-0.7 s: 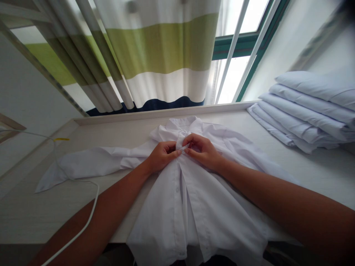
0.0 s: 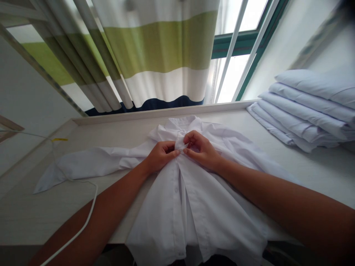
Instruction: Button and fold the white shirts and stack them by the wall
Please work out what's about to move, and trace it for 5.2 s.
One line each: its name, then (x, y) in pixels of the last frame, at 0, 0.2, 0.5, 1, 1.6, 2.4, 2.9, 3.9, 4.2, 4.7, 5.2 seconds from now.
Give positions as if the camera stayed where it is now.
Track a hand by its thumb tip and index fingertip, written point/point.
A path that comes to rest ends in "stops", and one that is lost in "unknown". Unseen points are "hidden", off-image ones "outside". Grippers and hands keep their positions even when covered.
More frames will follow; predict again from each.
left hand: (182, 153)/(185, 151) (183, 154)/(185, 151) (185, 155)/(185, 154) (184, 154)/(186, 152) (183, 153)/(186, 152) (183, 150)/(178, 159) (184, 150)/(178, 159) (180, 145)/(180, 149) (178, 144)/(174, 149) (169, 154)/(161, 161) (177, 170)/(163, 173)
right hand: (182, 150)/(186, 144) (183, 150)/(186, 144) (186, 150)/(186, 145) (183, 150)/(187, 145) (184, 149)/(186, 146) (182, 150)/(184, 147) (182, 150)/(183, 148) (185, 143)/(185, 139) (188, 153)/(184, 148) (188, 181)/(180, 176) (189, 185)/(183, 180)

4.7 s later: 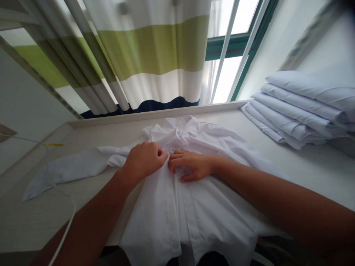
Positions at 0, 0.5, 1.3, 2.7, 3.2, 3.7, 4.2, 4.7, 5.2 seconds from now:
white long-sleeved shirt: (182, 185) (183, 186) (185, 179) (186, 171) (187, 173) stops
left hand: (165, 154)/(157, 162) (172, 170)/(159, 174) (181, 147)/(179, 155) (181, 147)/(182, 152) (185, 154)/(177, 156) (184, 152)/(181, 156) (183, 148)/(182, 153) (182, 148)/(180, 153) (183, 150)/(180, 156)
right hand: (183, 181)/(176, 176) (185, 184)/(179, 180) (190, 163)/(190, 161) (181, 150)/(180, 150) (182, 150)/(182, 151) (187, 151)/(184, 147) (184, 152)/(183, 148) (185, 150)/(185, 150) (182, 151)/(183, 151)

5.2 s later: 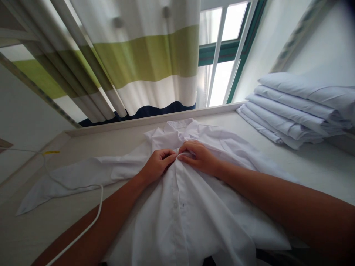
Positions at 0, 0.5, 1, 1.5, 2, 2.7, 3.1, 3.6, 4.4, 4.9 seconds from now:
left hand: (180, 156)/(178, 162) (181, 156)/(178, 164) (181, 158)/(179, 166) (181, 157)/(180, 165) (181, 158)/(179, 165) (181, 158)/(181, 164) (184, 163)/(182, 164) stops

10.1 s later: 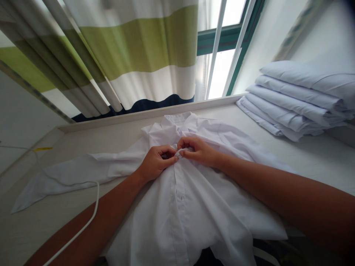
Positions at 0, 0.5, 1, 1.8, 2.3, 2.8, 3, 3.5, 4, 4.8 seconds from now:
left hand: (181, 158)/(179, 158) (181, 158)/(180, 157) (180, 159)/(178, 159) (179, 156)/(180, 158) (179, 160)/(178, 161) (179, 161)/(177, 162) (179, 158)/(178, 164) (179, 160)/(178, 160) (170, 154)/(168, 154) (174, 173)/(171, 172)
right hand: (181, 154)/(180, 152) (181, 153)/(180, 152) (179, 155)/(181, 153) (180, 154)/(181, 153) (180, 159)/(182, 156) (180, 159)/(182, 157) (180, 161)/(182, 158) (180, 153)/(179, 149) (179, 192)/(172, 187) (187, 182)/(181, 177)

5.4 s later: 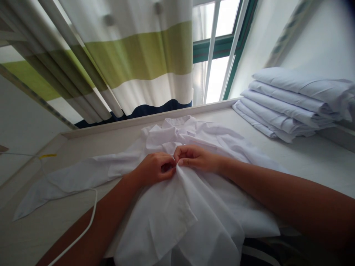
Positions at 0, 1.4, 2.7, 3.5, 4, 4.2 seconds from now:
left hand: (174, 169)/(171, 171) (177, 163)/(178, 167) (176, 159)/(180, 163) (178, 159)/(179, 167) stops
right hand: (178, 165)/(179, 164) (179, 163)/(176, 159) (177, 157)/(177, 156) stops

